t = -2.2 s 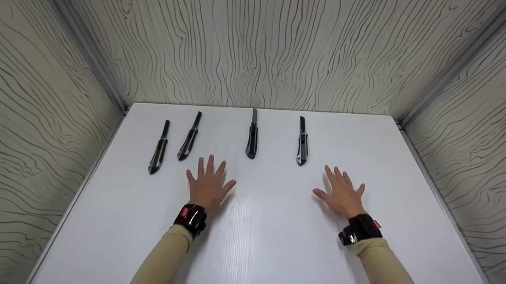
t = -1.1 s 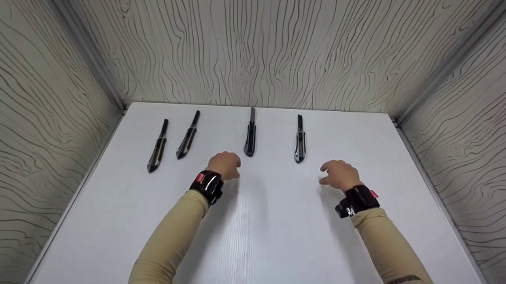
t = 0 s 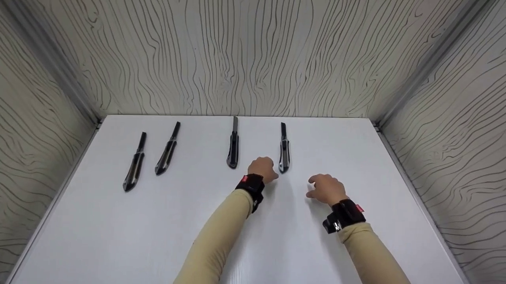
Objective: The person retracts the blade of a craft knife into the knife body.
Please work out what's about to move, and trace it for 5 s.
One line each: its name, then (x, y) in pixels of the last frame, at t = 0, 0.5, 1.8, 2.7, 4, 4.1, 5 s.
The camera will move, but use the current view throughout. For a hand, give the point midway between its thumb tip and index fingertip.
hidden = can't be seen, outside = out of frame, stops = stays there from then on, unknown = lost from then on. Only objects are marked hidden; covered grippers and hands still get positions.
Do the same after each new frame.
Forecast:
silver and black craft knife: (285, 150) (285, 150) (278, 156) (269, 169) (262, 177) stops
left hand: (280, 179) (291, 175) (276, 180) (269, 200) (266, 212) (266, 211) (268, 215)
right hand: (315, 196) (313, 194) (302, 189) (278, 173) (265, 180) stops

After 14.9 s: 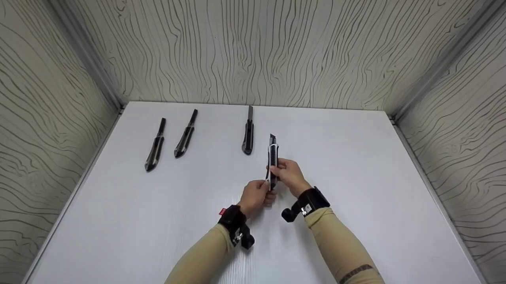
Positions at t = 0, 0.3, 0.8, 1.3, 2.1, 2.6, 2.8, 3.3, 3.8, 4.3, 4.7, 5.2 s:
silver and black craft knife: (273, 161) (272, 161) (272, 162) (273, 161) (273, 160) (271, 161) (271, 161) (271, 162) (277, 165) (300, 165) (317, 166) (320, 166)
left hand: (279, 193) (278, 193) (277, 193) (278, 192) (278, 191) (277, 191) (276, 191) (277, 191) (282, 194) (302, 195) (316, 197) (316, 198)
right hand: (277, 172) (277, 172) (276, 172) (277, 173) (278, 172) (277, 173) (277, 174) (276, 174) (282, 177) (301, 178) (316, 180) (321, 180)

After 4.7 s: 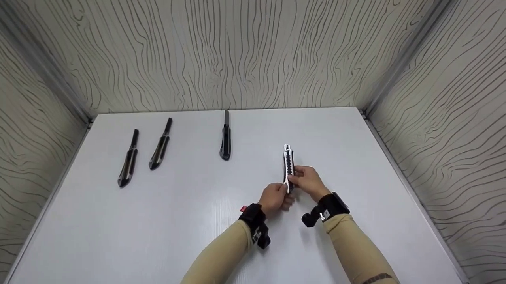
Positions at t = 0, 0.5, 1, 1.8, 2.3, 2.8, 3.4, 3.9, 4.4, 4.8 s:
silver and black craft knife: (289, 167) (293, 167) (303, 167) (311, 168) (312, 168) (308, 164) stops
left hand: (296, 196) (296, 197) (273, 191) (260, 190) (257, 191) (247, 185) (230, 177) (225, 161) (235, 159) (232, 160)
right hand: (295, 179) (300, 179) (311, 178) (321, 176) (325, 176) (308, 166) (260, 167) (255, 167) (260, 166) (264, 168)

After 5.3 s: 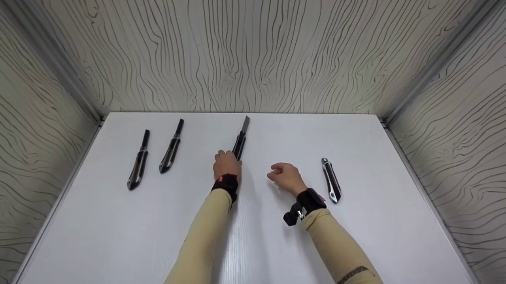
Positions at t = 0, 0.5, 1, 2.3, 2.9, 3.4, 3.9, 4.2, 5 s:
black craft knife with silver blade: (240, 143) (245, 146) (252, 155) (266, 167) (266, 169) stops
left hand: (242, 167) (246, 170) (252, 180) (268, 196) (265, 198) (269, 201) (272, 204) stops
right hand: (276, 178) (273, 178) (270, 173) (273, 169) stops

